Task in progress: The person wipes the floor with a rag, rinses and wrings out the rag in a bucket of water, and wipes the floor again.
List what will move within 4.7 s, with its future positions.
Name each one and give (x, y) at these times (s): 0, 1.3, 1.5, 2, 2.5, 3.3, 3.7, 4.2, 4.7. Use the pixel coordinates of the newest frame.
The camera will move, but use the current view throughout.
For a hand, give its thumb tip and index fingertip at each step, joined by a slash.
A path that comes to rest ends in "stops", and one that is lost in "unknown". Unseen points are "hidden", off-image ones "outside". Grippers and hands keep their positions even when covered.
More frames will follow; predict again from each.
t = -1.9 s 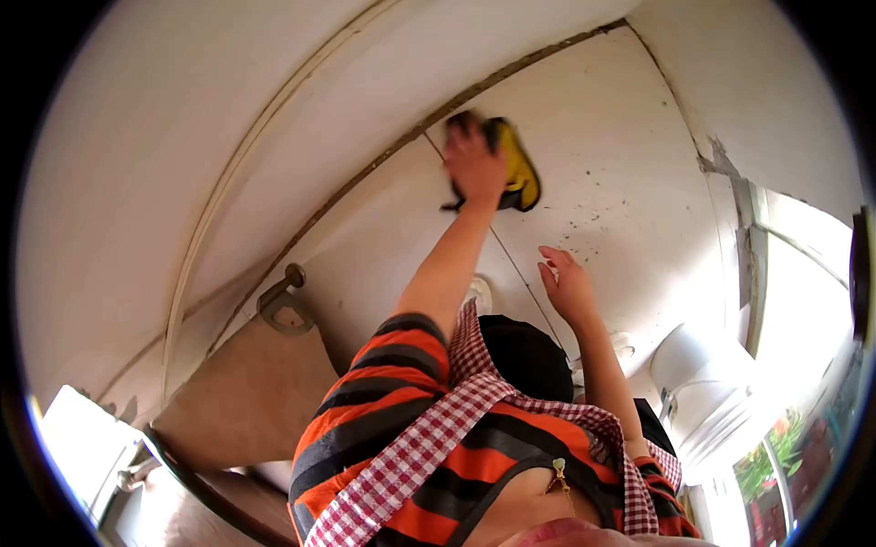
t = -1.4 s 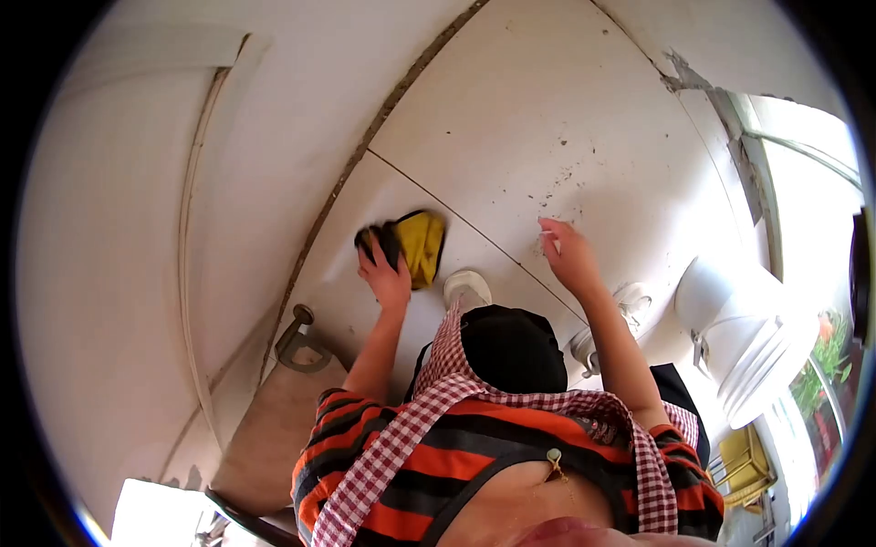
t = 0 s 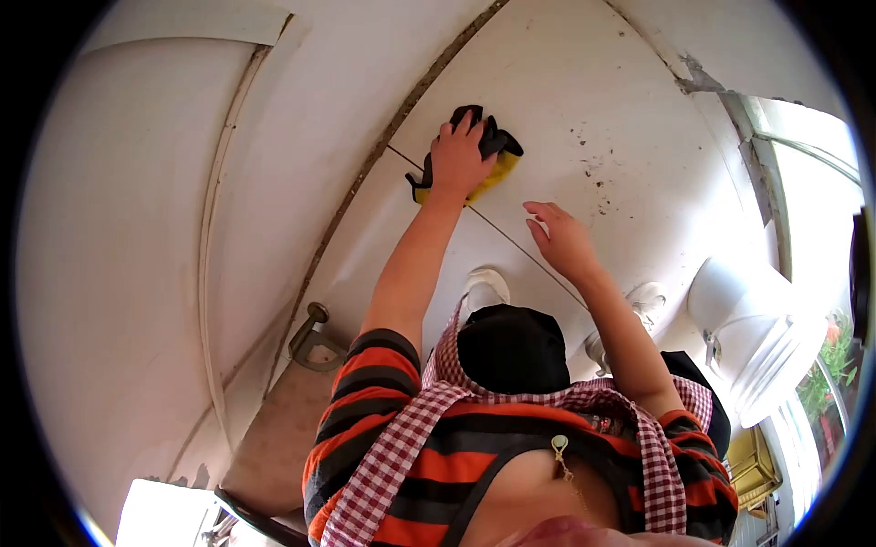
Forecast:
yellow and dark gray rag: (472, 155) (455, 162) (455, 136) (459, 178) (480, 219) (478, 201) (561, 130) (517, 142) (529, 139)
left hand: (490, 157)/(480, 123) (474, 174)/(480, 136) (477, 147)/(480, 112) (481, 193)/(484, 154) (469, 134)/(460, 138) (486, 198)/(461, 167) (539, 83)/(502, 73) (469, 140)/(448, 116) (508, 137)/(502, 113)
right hand: (533, 225)/(530, 208) (531, 206)/(528, 192) (513, 211)/(508, 197) (521, 213)/(516, 198) (524, 219)/(520, 204) (619, 217)/(613, 206) (632, 151)/(625, 140) (624, 179)/(617, 169) (648, 178)/(640, 163)

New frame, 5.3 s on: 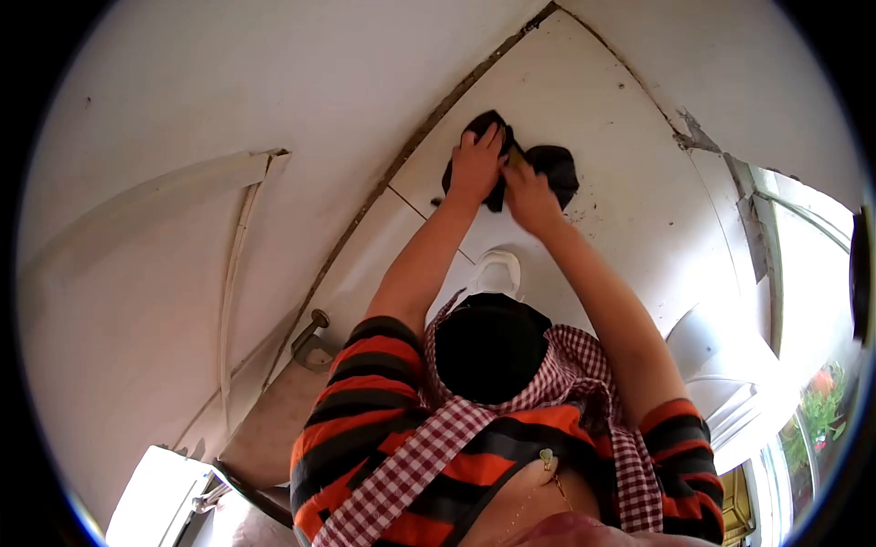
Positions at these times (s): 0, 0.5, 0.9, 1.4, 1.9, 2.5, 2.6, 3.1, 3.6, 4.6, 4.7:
yellow and dark gray rag: (512, 167) (506, 179) (503, 181) (509, 171) (490, 211) (490, 158) (485, 180) (549, 113) (536, 134) (538, 151) (537, 135)
left hand: (504, 157)/(498, 135) (487, 180)/(484, 161) (487, 178)/(486, 158) (491, 165)/(488, 147) (465, 211)/(463, 190) (467, 142)/(460, 122) (448, 181)/(440, 158) (557, 129)/(529, 77) (531, 138)/(522, 93) (524, 154)/(525, 108) (529, 137)/(527, 94)
right hand: (511, 196)/(507, 169) (520, 192)/(507, 171) (518, 200)/(505, 177) (520, 220)/(517, 191) (550, 234)/(550, 206) (563, 244)/(563, 217) (569, 242)/(571, 215) (581, 260)/(586, 237) (581, 262)/(583, 240) (580, 233)/(581, 209) (576, 243)/(577, 219)

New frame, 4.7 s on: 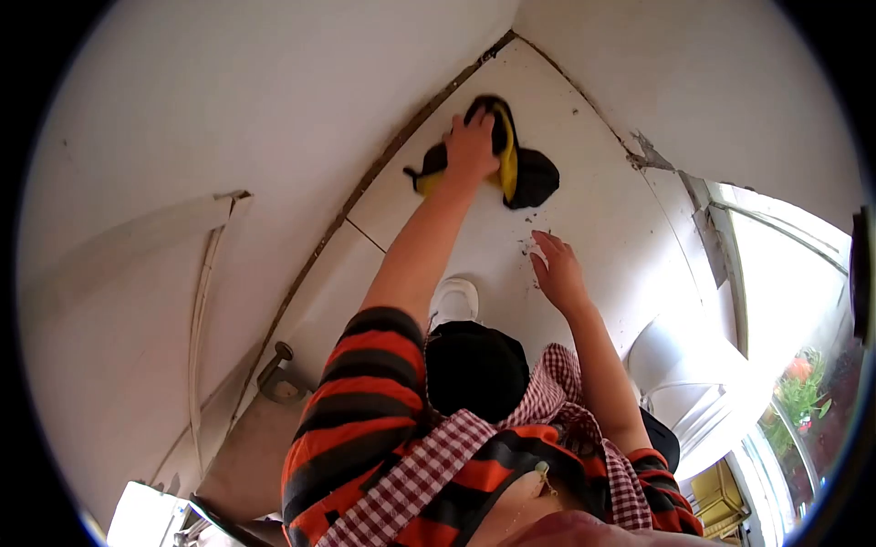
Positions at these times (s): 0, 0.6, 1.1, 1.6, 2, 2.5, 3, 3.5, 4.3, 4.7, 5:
yellow and dark gray rag: (495, 157) (392, 221) (531, 159) (443, 179) (455, 178) (456, 179) (513, 126) (507, 120) (507, 120) (494, 125) (520, 165)
left hand: (487, 160)/(486, 118) (422, 229)/(382, 207) (545, 173)/(545, 143) (467, 196)/(456, 165) (472, 185)/(465, 155) (486, 188)/(463, 150) (543, 137)/(545, 106) (503, 58)/(492, 50) (483, 69)/(479, 71) (498, 112)/(479, 105) (500, 143)/(486, 140)
right hand: (535, 263)/(535, 239) (522, 265)/(520, 240) (539, 262)/(539, 238) (512, 262)/(511, 239) (521, 253)/(520, 229) (533, 273)/(533, 252) (550, 282)/(552, 263) (545, 279)/(548, 259) (543, 279)/(545, 259) (537, 274)/(540, 254) (535, 271)/(537, 249)

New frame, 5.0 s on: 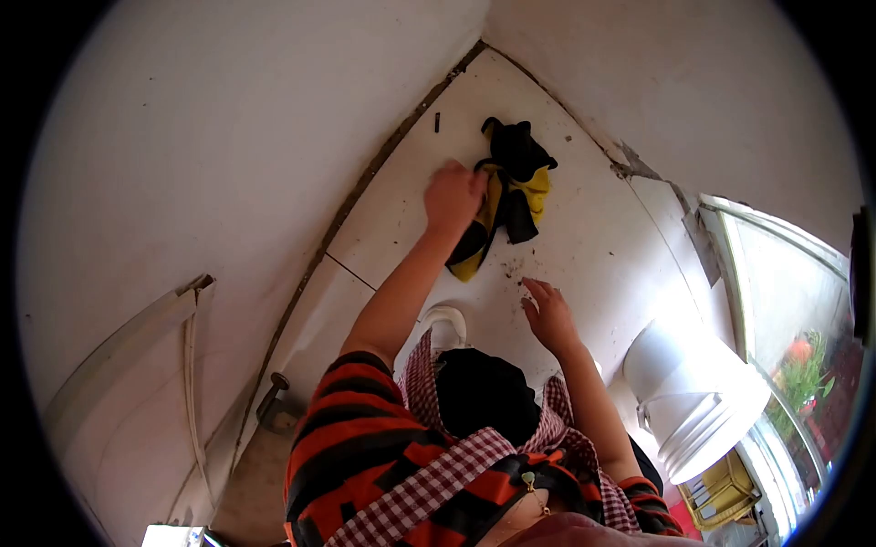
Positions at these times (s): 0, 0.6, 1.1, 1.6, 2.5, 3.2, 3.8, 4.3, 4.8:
yellow and dark gray rag: (504, 191) (515, 201) (524, 188) (514, 129) (553, 229) (587, 266) (601, 218) (529, 167) (504, 233)
small dark stick: (437, 122) (459, 161) (567, 269) stops
left hand: (480, 171)/(465, 168) (506, 178)/(499, 171) (524, 204)/(519, 177) (560, 131)/(551, 99) (567, 257)/(581, 233) (585, 269)/(586, 241) (626, 234)/(635, 209) (535, 175)/(521, 148) (504, 226)/(482, 200)
right hand: (526, 303)/(526, 280) (530, 299)/(532, 281) (531, 301)/(532, 283) (541, 311)/(544, 293) (535, 311)/(538, 294) (569, 323)/(573, 307) (589, 359)/(594, 347) (601, 355)/(606, 343) (576, 332)/(591, 311)

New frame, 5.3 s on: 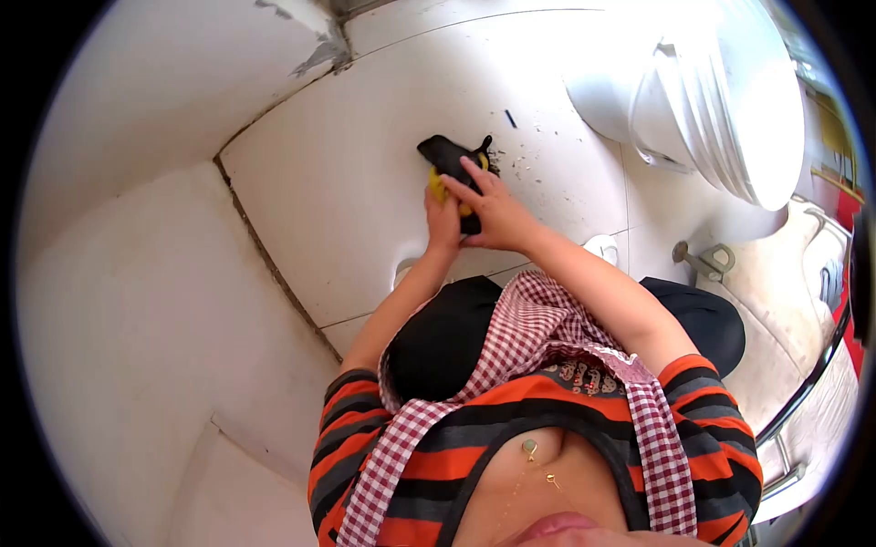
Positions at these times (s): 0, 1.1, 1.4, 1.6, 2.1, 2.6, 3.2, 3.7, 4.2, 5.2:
yellow and dark gray rag: (458, 175) (526, 214) (531, 170) (501, 185) (482, 233) (500, 192) (487, 140) (506, 112) (482, 157) (685, 104)
left hand: (455, 190)/(439, 178) (432, 246)/(423, 226) (508, 201)/(510, 156) (485, 186)/(488, 167) (380, 232)/(376, 216) (421, 176)/(410, 167) (440, 86)/(420, 61) (518, 60)/(542, 56) (449, 128)/(438, 100) (711, 19)/outside
right hand: (465, 237)/(444, 181) (536, 258)/(522, 256) (537, 229)/(511, 206) (534, 211)/(542, 155) (548, 270)/(555, 256) (572, 163)/(603, 177) (560, 137)/(574, 115) (552, 115)/(562, 90) (526, 110)/(521, 88) (743, 52)/(717, 12)

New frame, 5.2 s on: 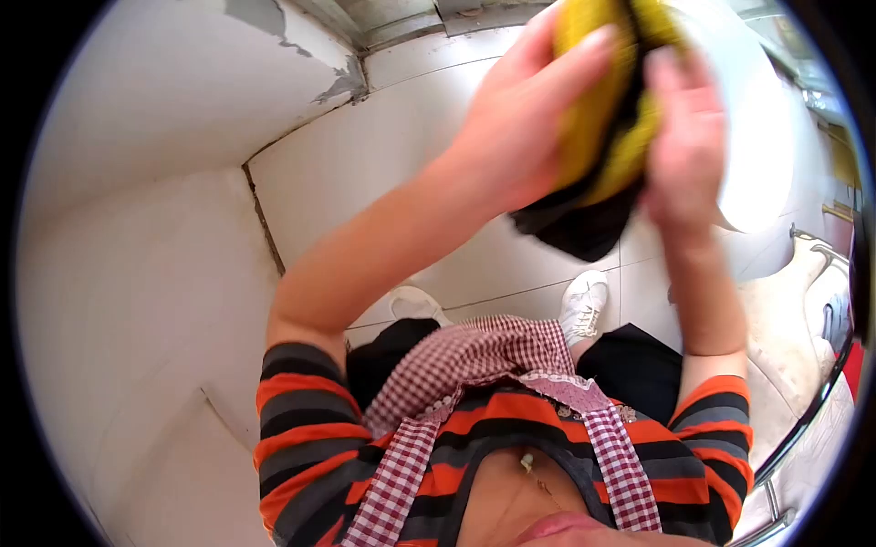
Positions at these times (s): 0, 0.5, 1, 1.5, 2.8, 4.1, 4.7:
yellow and dark gray rag: (605, 123) (765, 209) (693, 100) hidden (703, 161) hidden (713, 162)
left hand: (603, 35)/(610, 9) (720, 172)/(699, 155) (704, 158)/(712, 152) (692, 171)/(691, 168) (693, 189)/(715, 135) (693, 159)/(693, 137) (707, 136)/(709, 112)

